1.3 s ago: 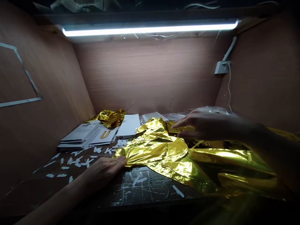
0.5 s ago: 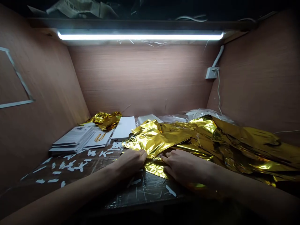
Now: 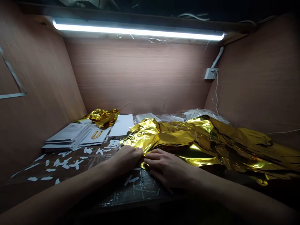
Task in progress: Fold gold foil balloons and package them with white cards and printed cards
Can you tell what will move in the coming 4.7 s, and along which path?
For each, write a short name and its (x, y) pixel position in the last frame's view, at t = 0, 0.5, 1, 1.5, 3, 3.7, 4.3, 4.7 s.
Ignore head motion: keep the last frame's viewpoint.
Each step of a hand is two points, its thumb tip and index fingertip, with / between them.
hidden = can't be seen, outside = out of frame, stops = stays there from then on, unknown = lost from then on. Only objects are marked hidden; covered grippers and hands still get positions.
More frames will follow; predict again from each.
gold foil balloon: (149, 150) (157, 143) (150, 144) (148, 143) (148, 143) (148, 144) (145, 146) (144, 146)
left hand: (137, 156)/(138, 159) (137, 156)/(136, 158) (130, 156)/(134, 158) (117, 151)/(122, 146) (130, 154)/(130, 152) (131, 157)/(132, 155) (133, 159)/(134, 156) (134, 158)/(135, 154)
right hand: (151, 172)/(143, 167) (141, 198)/(129, 191) (151, 150)/(147, 149) (151, 151)/(147, 150) (169, 128)/(173, 117) (170, 128)/(175, 119) (163, 137)/(160, 123) (162, 139)/(158, 139)

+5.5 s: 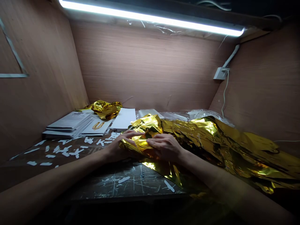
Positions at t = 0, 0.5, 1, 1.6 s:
left hand: (140, 155)/(139, 150) (135, 156)/(139, 151) (136, 150)/(142, 148) (135, 149)/(140, 145)
right hand: (152, 148)/(146, 145) (146, 150)/(146, 152) (152, 142)/(145, 142) (161, 134)/(153, 129)

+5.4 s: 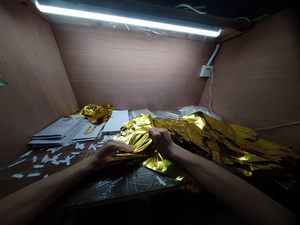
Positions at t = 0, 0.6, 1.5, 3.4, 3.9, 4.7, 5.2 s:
gold foil balloon: (137, 145) (136, 145) (135, 148) (146, 145) (148, 146) (143, 147) (141, 148)

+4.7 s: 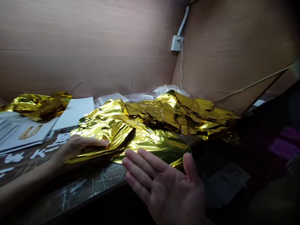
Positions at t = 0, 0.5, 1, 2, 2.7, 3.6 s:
gold foil balloon: (109, 141) (107, 142) (96, 145) (110, 144) (110, 145) (108, 140)
left hand: (101, 153)/(107, 146) (101, 153)/(107, 146) (97, 147)/(102, 144) (99, 156)/(108, 148) (100, 153)/(109, 149) unknown
right hand: (188, 150)/(141, 150) (162, 141)/(122, 140) (129, 125)/(110, 122) (121, 134)/(122, 138) (124, 129)/(123, 131) (120, 150)/(115, 136)

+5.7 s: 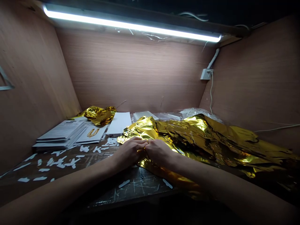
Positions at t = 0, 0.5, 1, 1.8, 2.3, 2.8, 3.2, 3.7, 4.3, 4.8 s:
gold foil balloon: (144, 153) (149, 162) (150, 159) (151, 152) (155, 152) (160, 147) (159, 154) (154, 157) (151, 157) (150, 158)
white folding card with printed back: (120, 122) (120, 122) (120, 122) (120, 122) (112, 111) (148, 134) (154, 148) (154, 150) (154, 150) (152, 147)
left hand: (143, 151)/(149, 152) (146, 160)/(153, 155) (148, 169)/(155, 152) (115, 129)/(107, 132) (105, 120)/(102, 119) (146, 142)/(137, 135) (158, 160)/(154, 151) (150, 168)/(160, 158) (148, 163)/(158, 153) (148, 164)/(156, 153)
right hand: (148, 151)/(147, 154) (153, 167)/(153, 170) (150, 144)/(149, 151) (155, 154)/(152, 154) (160, 155)/(157, 154) (163, 152)/(160, 151) (162, 159)/(160, 162) (166, 144)/(167, 140) (162, 142)/(162, 137) (160, 143)/(158, 142)

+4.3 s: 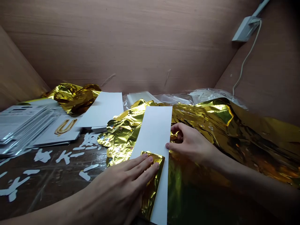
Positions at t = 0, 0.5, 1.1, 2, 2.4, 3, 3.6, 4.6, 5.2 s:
white folding card with printed back: (154, 152) (152, 149) (147, 164) (136, 199) (127, 216) (135, 213) (142, 205) (142, 212) (222, 122)
right hand: (168, 145)/(168, 134) (165, 148)/(161, 145) unknown

